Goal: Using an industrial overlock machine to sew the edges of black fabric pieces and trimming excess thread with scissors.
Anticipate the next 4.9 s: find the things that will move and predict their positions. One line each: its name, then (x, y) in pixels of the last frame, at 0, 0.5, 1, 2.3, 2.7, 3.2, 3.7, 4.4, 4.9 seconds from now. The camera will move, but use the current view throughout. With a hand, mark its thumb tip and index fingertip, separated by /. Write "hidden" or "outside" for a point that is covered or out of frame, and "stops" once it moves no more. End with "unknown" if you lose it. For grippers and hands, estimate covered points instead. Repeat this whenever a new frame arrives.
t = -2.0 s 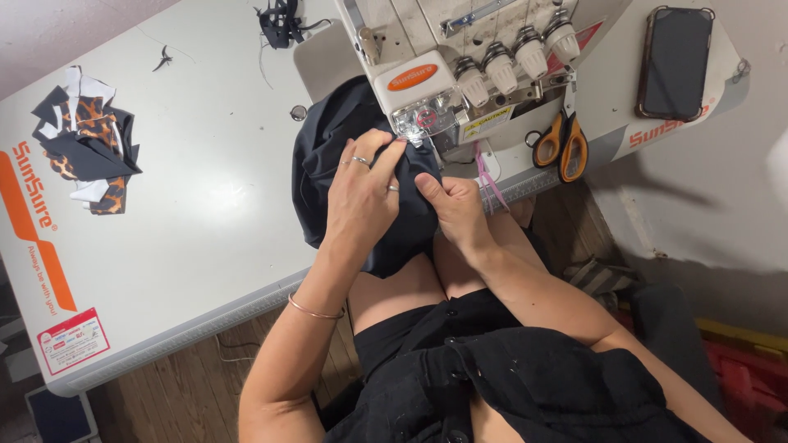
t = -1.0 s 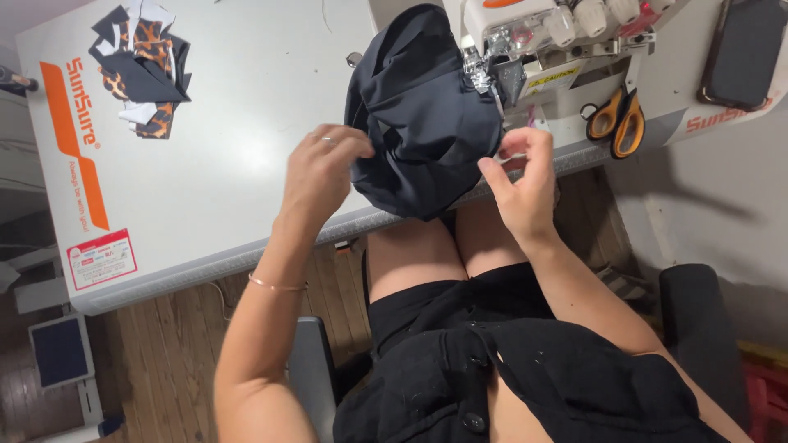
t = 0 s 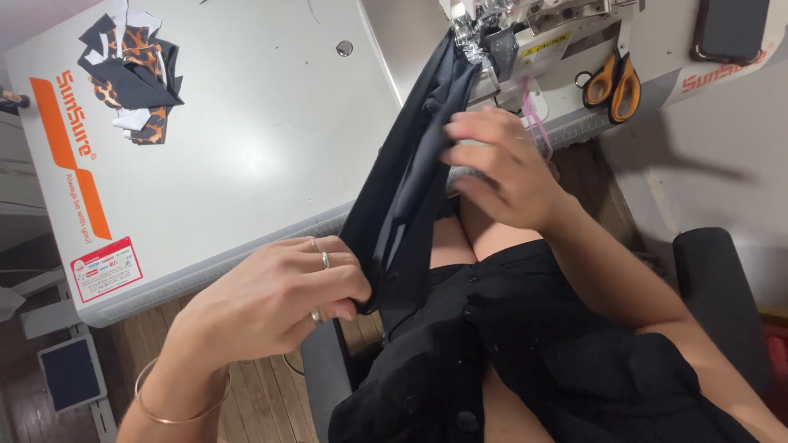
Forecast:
black fabric piece: (409, 178) (406, 144) (424, 154) (382, 170) (381, 178) (401, 172) (440, 131) (457, 128) (451, 97)
left hand: (350, 293)/(346, 301) (332, 231)/(330, 229) (365, 267)/(354, 266) (310, 260)/(304, 268) (336, 290)/(326, 302) (338, 286)/(358, 305) (467, 221)/(462, 208) (443, 123)/(473, 105) (453, 110)/(478, 86)
right hand: (466, 172)/(451, 155) (453, 187)/(443, 198) (475, 208)/(482, 210) (428, 138)/(429, 129) (418, 131)/(415, 129) (443, 139)/(437, 143) (510, 172)/(493, 178) (513, 161)/(496, 172) (465, 141)/(438, 148)

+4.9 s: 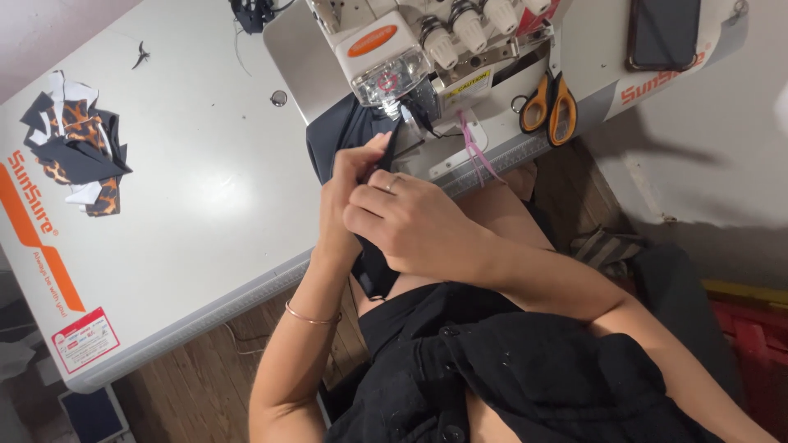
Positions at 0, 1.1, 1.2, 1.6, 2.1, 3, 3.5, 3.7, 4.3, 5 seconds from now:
black fabric piece: (362, 166) (369, 190) (370, 190) (372, 187) (376, 186) (367, 163) (349, 145) (344, 138) (342, 161) (326, 187)
left hand: (371, 173)/(390, 149) (387, 161)/(382, 185) (386, 164)/(380, 178) (374, 170)/(368, 184) (391, 170)/(398, 144) (388, 144)/(373, 112) (368, 121)/(351, 82) (358, 112)/(346, 68) (343, 280)/(367, 291) (318, 284)/(306, 287)
right hand: (380, 211)/(355, 221) (424, 222)/(414, 229) (424, 221)/(414, 229) (424, 223)/(415, 231) (444, 213)/(434, 222) (430, 175)/(421, 185) (411, 142)/(401, 152) (414, 133)/(397, 140) (411, 139)/(399, 141) (369, 206)/(357, 192)

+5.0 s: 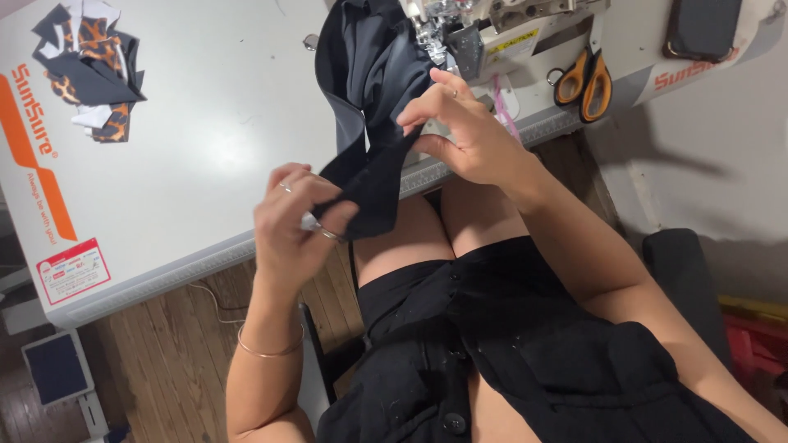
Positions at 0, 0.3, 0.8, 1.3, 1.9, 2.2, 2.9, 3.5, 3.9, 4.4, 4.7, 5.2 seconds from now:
black fabric piece: (376, 108) (369, 97) (397, 90) (391, 73) (378, 58) (365, 29) (388, 74) (375, 59) (364, 40) (362, 29) (367, 53) (369, 53)
left hand: (358, 205)/(342, 210) (371, 218)/(354, 221) (446, 134)/(451, 94) (432, 108)/(438, 88) (417, 66)/(410, 52) (411, 72)/(411, 69) (456, 129)/(462, 118) (426, 90)/(428, 74) (414, 60)/(408, 42) (445, 138)/(422, 133) (476, 155)/(455, 152) (450, 119)/(448, 88)
right hand: (410, 141)/(403, 123) (405, 140)/(383, 133) (471, 161)/(450, 162) (467, 130)/(446, 143) (463, 90)/(440, 98) (455, 75)/(431, 77) (468, 168)/(456, 170) (464, 130)/(444, 135) (450, 89)/(435, 98) (481, 78)/(472, 72) (446, 158)/(445, 134) (452, 121)/(437, 119)

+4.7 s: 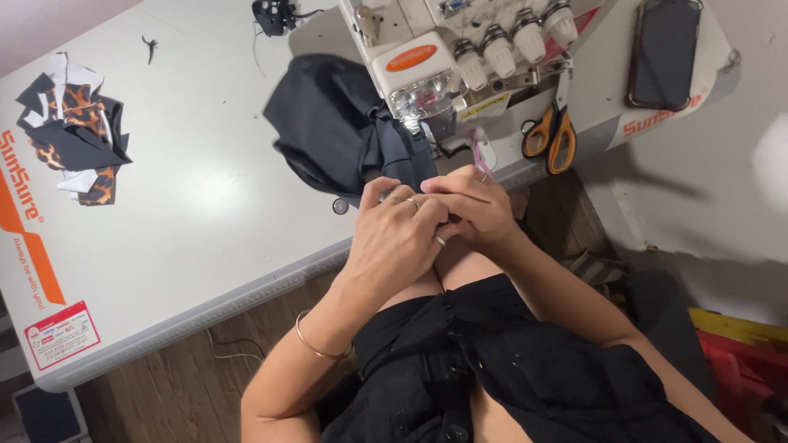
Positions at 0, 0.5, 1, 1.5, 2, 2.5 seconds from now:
black fabric piece: (347, 133) (349, 131) (339, 124) (336, 114) (338, 109) (342, 107)
left hand: (457, 223)/(436, 220) (430, 188)/(427, 158) (414, 167)/(408, 153) (405, 147)/(397, 127) (392, 119)/(383, 98) (348, 92)/(348, 71)
right hand: (428, 229)/(426, 203) (432, 193)/(418, 191) (423, 174)/(412, 173) (418, 161)/(415, 155) (443, 171)/(431, 156) (566, 144)/(572, 118)

